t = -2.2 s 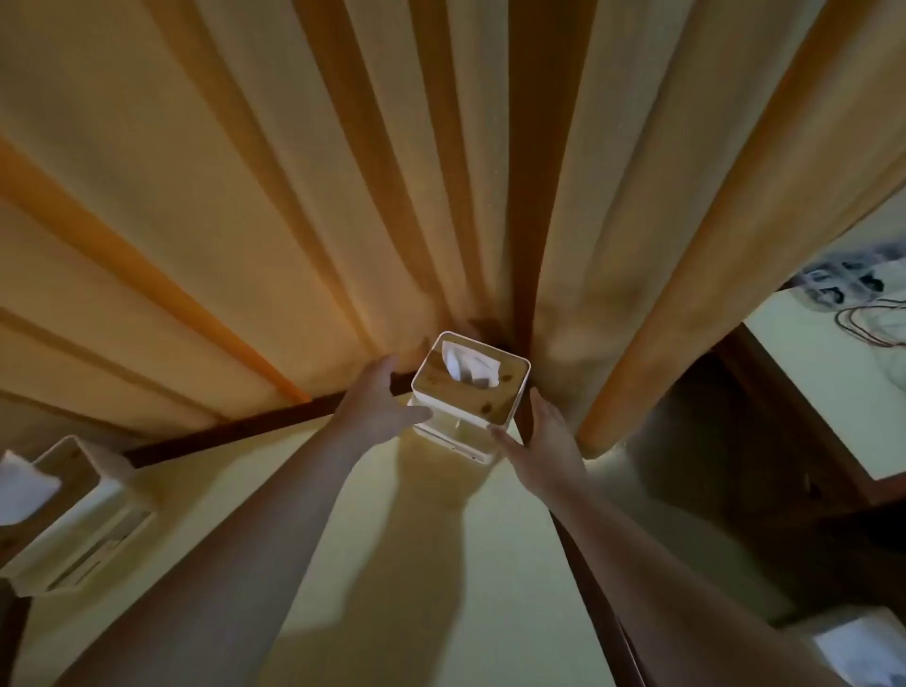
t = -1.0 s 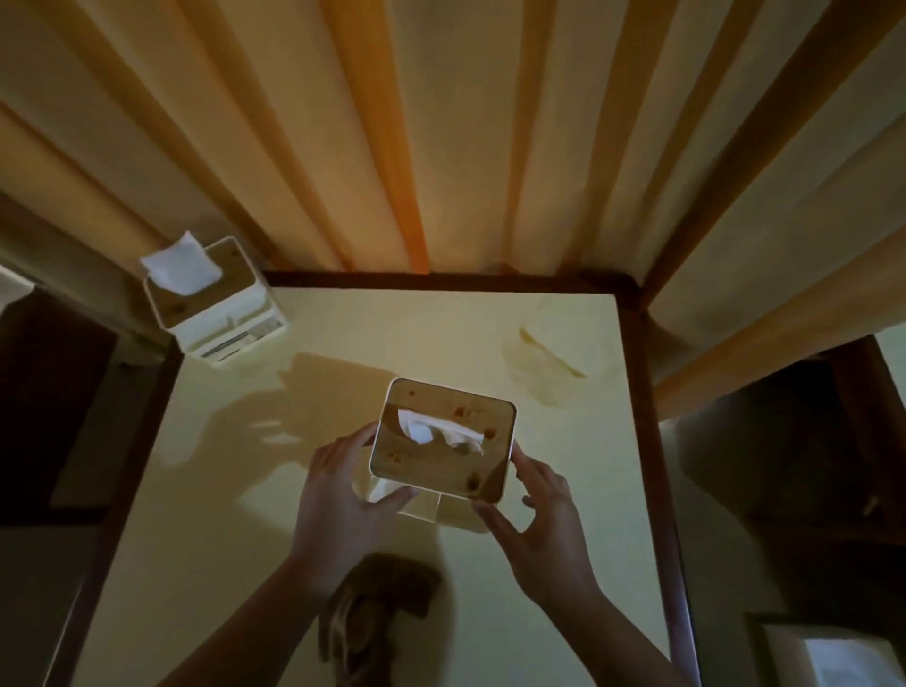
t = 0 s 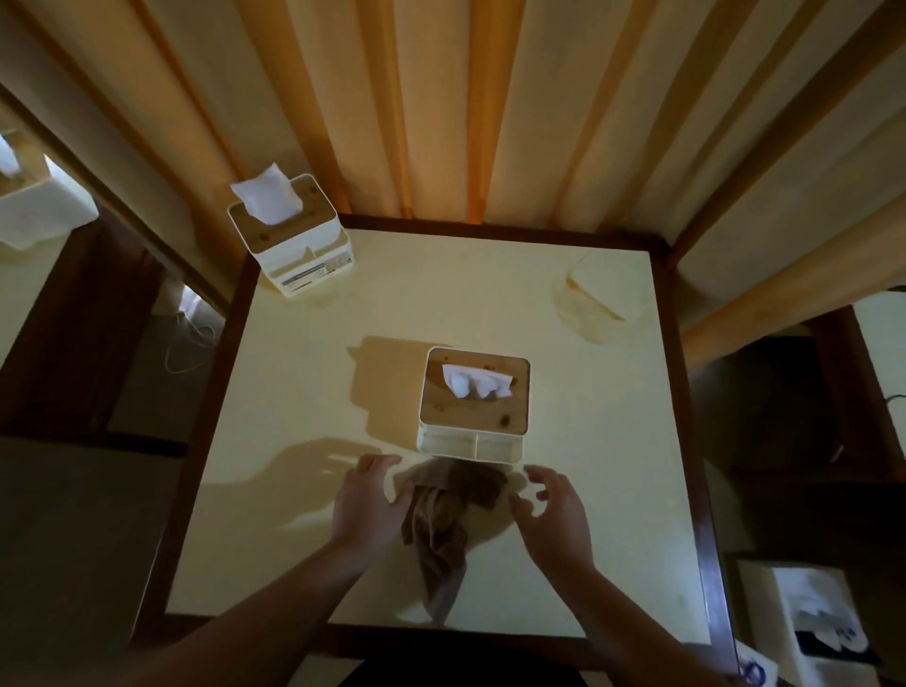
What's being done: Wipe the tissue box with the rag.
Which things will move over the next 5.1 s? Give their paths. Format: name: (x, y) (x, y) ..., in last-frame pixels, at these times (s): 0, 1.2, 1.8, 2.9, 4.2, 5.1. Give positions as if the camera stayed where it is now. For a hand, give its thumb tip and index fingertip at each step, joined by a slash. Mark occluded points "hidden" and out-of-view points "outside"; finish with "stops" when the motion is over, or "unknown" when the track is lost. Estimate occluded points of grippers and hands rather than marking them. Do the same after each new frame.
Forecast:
brown rag: (444, 527) (459, 510) (447, 518) (438, 548) (453, 538) (456, 536)
left hand: (411, 485)/(398, 460) (398, 536)/(398, 528) (360, 518)/(359, 514) (349, 547)/(349, 545) (360, 513)/(359, 508) (385, 510)/(375, 502)
right hand: (513, 495)/(525, 467) (537, 554)/(547, 544) (555, 525)/(549, 511) (517, 555)/(520, 562) (364, 571)/(370, 576) (403, 583)/(409, 571)

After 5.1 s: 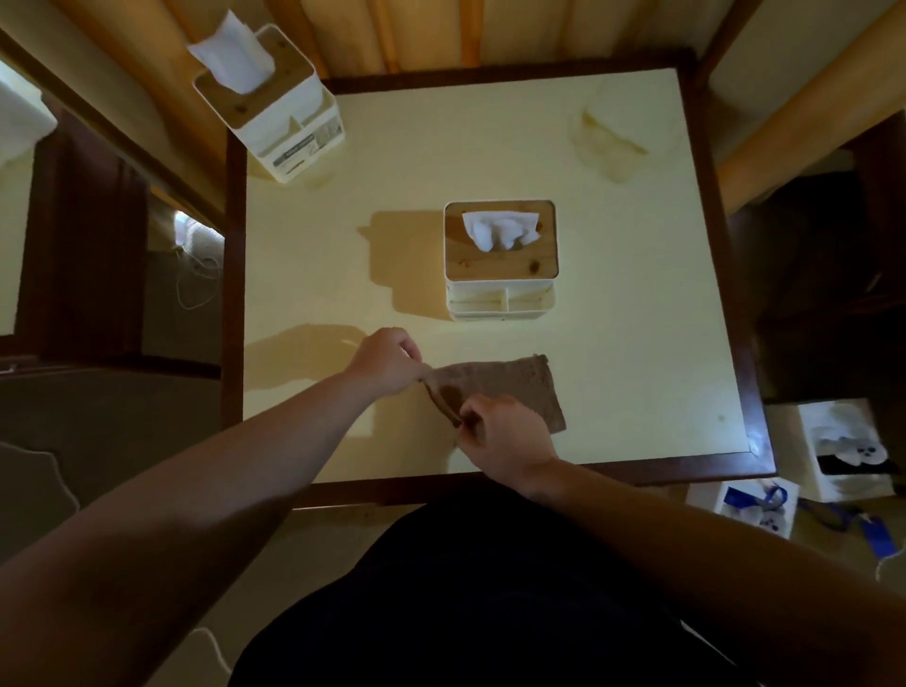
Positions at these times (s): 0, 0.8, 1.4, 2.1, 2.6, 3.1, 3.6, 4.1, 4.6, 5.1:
brown rag: (498, 391) (533, 405) (518, 396) (511, 407) (517, 417) (529, 292) (527, 294) (524, 302) (532, 239) (538, 297)
left hand: (428, 369)/(417, 364) (558, 352)/(546, 354) (499, 429)/(494, 377) (478, 379)/(492, 368) (502, 402)/(508, 394) (525, 245)/(525, 235) (508, 233)/(497, 235) (498, 224)/(486, 189) stops
right hand: (457, 426)/(460, 418) (568, 411)/(574, 417) (549, 424)/(547, 370) (541, 405)/(519, 359) (518, 402)/(518, 394) (544, 262)/(556, 273) (549, 266)/(550, 266) (551, 273)/(547, 267) (549, 202)/(539, 210) (559, 267)/(551, 270)

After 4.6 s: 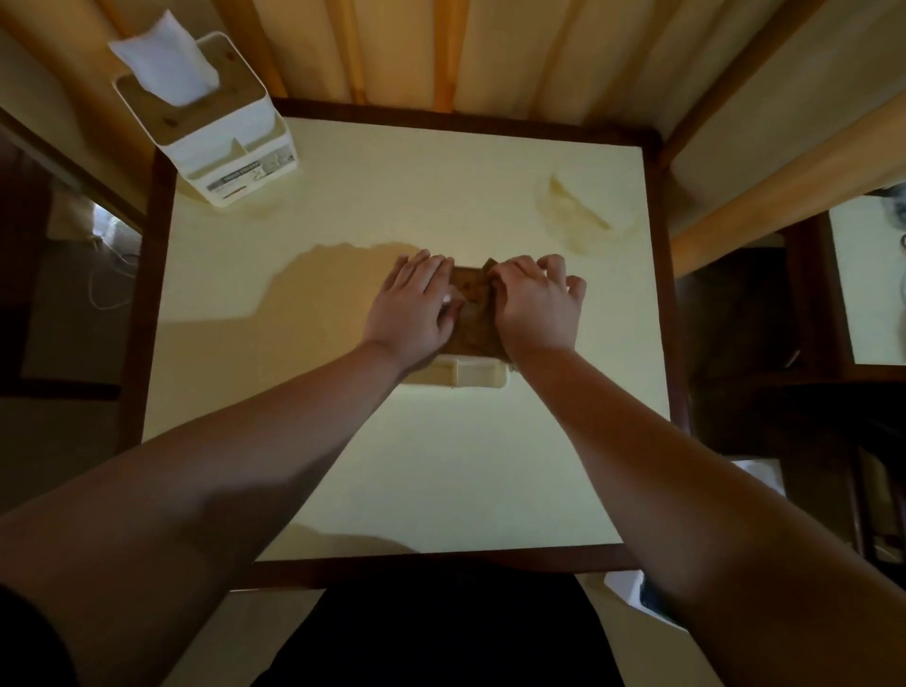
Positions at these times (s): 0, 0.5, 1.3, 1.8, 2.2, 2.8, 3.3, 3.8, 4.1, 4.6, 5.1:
white tissue box with wooden lid: (462, 317) (464, 318) (462, 321) (464, 321) (466, 316) (467, 321) (465, 319) (465, 320) (464, 322) (466, 324) (435, 410)
brown rag: (488, 314) (489, 378) (493, 336) (494, 368) (500, 321) (495, 377) (500, 325) (491, 383) (495, 364) (500, 326) (468, 442)
left hand: (452, 301)/(438, 264) (455, 298)/(441, 261) (452, 295)/(442, 262) (452, 293)/(442, 263) (449, 292)/(441, 264) (451, 292)/(444, 262) (446, 293)/(441, 265) (450, 293)/(444, 262) (448, 295)/(445, 263) (458, 308)/(447, 271) (454, 396)/(473, 349)
right hand: (509, 281)/(498, 285) (513, 349)/(505, 351) (509, 304)/(502, 304) (509, 333)/(502, 334) (514, 284)/(502, 287) (513, 345)/(502, 345) (512, 287)/(503, 292) (514, 354)/(501, 358) (514, 328)/(503, 329) (515, 292)/(505, 291) (502, 428)/(500, 422)

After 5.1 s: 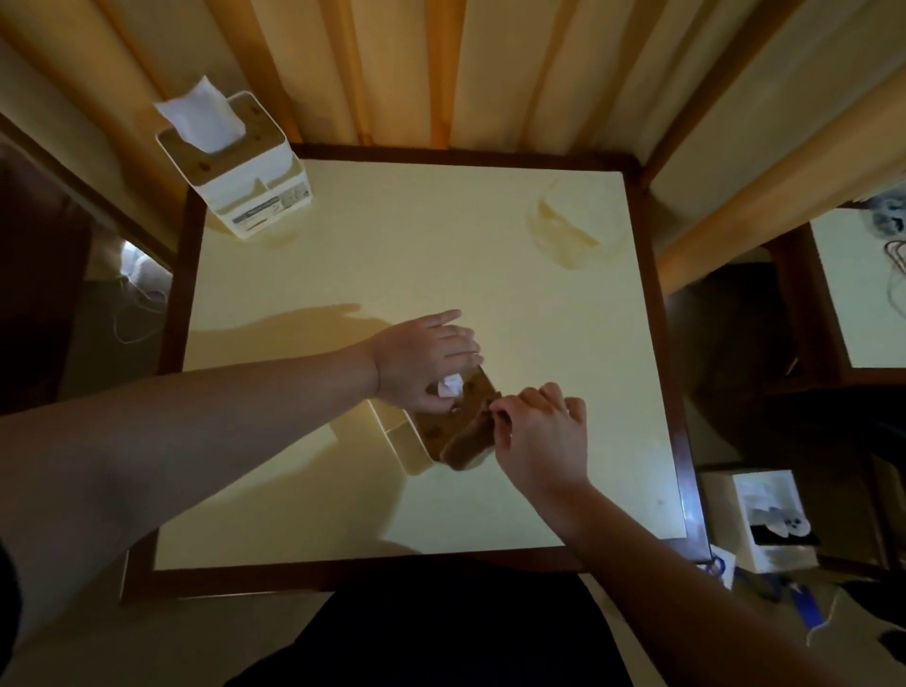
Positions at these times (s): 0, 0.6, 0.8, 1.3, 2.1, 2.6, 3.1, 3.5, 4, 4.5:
white tissue box with wooden lid: (440, 414) (442, 389) (451, 391) stops
brown rag: (471, 439) (470, 441) (474, 444) (481, 427) (505, 445) (464, 374) (504, 449) (475, 379) (503, 440) (496, 422)
left hand: (457, 395)/(473, 353) (449, 389)/(443, 387) (442, 388)/(439, 360) (437, 369)/(407, 337) (434, 366)/(412, 337) (435, 368)/(413, 343) (437, 369)/(413, 342) (443, 367)/(416, 340) (436, 366)/(413, 342) (435, 366)/(415, 337)
right hand: (503, 425)/(500, 419) (507, 422)/(500, 418) (506, 425)/(498, 419) (486, 389)/(479, 389) (501, 414)/(502, 423) (460, 337)/(447, 342) (507, 432)/(503, 433) (468, 344)/(455, 343) (494, 422)/(499, 416) (481, 382)/(483, 384)

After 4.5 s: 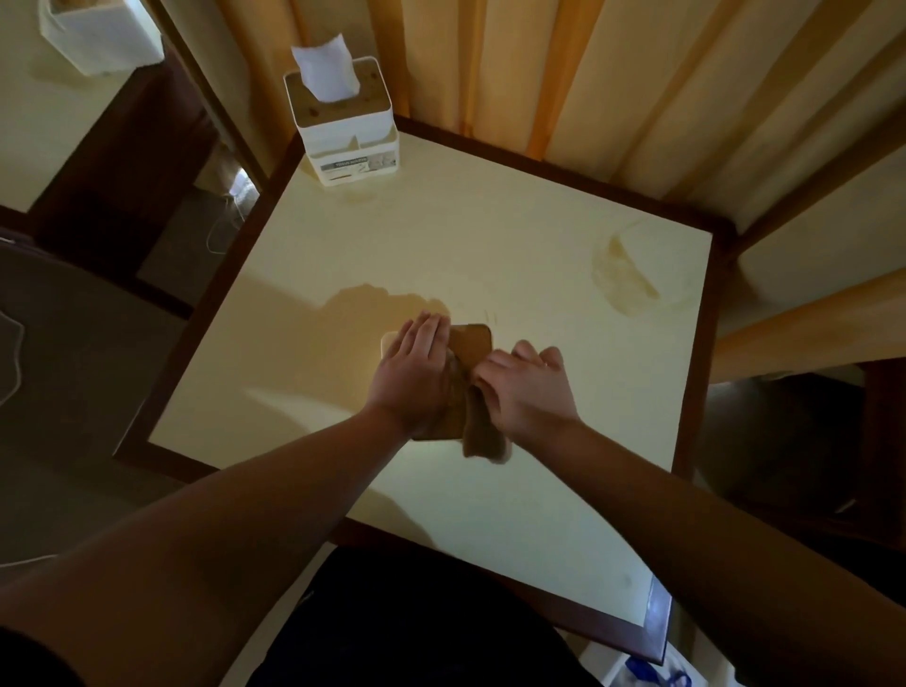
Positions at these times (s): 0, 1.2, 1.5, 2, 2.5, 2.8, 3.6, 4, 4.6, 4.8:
white tissue box with wooden lid: (452, 382) (470, 448) (459, 447) (457, 441) (461, 444) (468, 443) stops
brown rag: (483, 426) (491, 487) (478, 487) (489, 490) (503, 499) (500, 503) (508, 502) (501, 477) (499, 512) (496, 501)
left hand: (445, 353)/(438, 320) (493, 440)/(507, 394) (454, 444)/(458, 431) (466, 449)/(466, 447) (452, 444)/(456, 430) (458, 454)/(458, 431) (455, 435)/(459, 399) stops
right hand: (483, 383)/(484, 387) (525, 478)/(535, 489) (515, 488)/(521, 486) (515, 463)/(511, 455) (507, 462)/(506, 455) (506, 467)/(504, 460) (513, 509)/(510, 481) (511, 437)/(502, 441) (511, 502)/(509, 504) (504, 481)/(503, 476)

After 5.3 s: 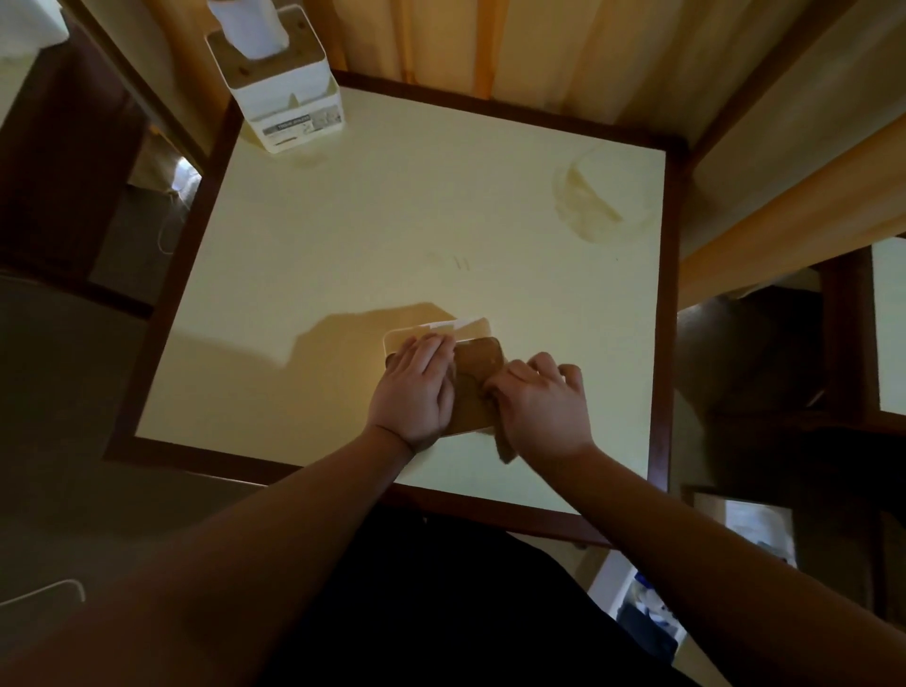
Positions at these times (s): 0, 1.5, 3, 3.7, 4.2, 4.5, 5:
white tissue box with wooden lid: (457, 380) (458, 383) (428, 356) (423, 357) stops
brown rag: (501, 431) (483, 440) (448, 414) (445, 402) (444, 364) (478, 365) (447, 342)
left hand: (445, 373)/(445, 342) (469, 436)/(461, 348) (429, 365)/(412, 366) (407, 360)/(413, 308) (417, 347)/(414, 312) (414, 354)/(413, 304) (421, 349)/(416, 312)
right hand: (501, 420)/(501, 402) (486, 434)/(495, 423) (464, 391)/(472, 387) (449, 380)/(459, 377) (454, 336)/(450, 336) (464, 423)/(462, 417) (456, 314)/(451, 312)

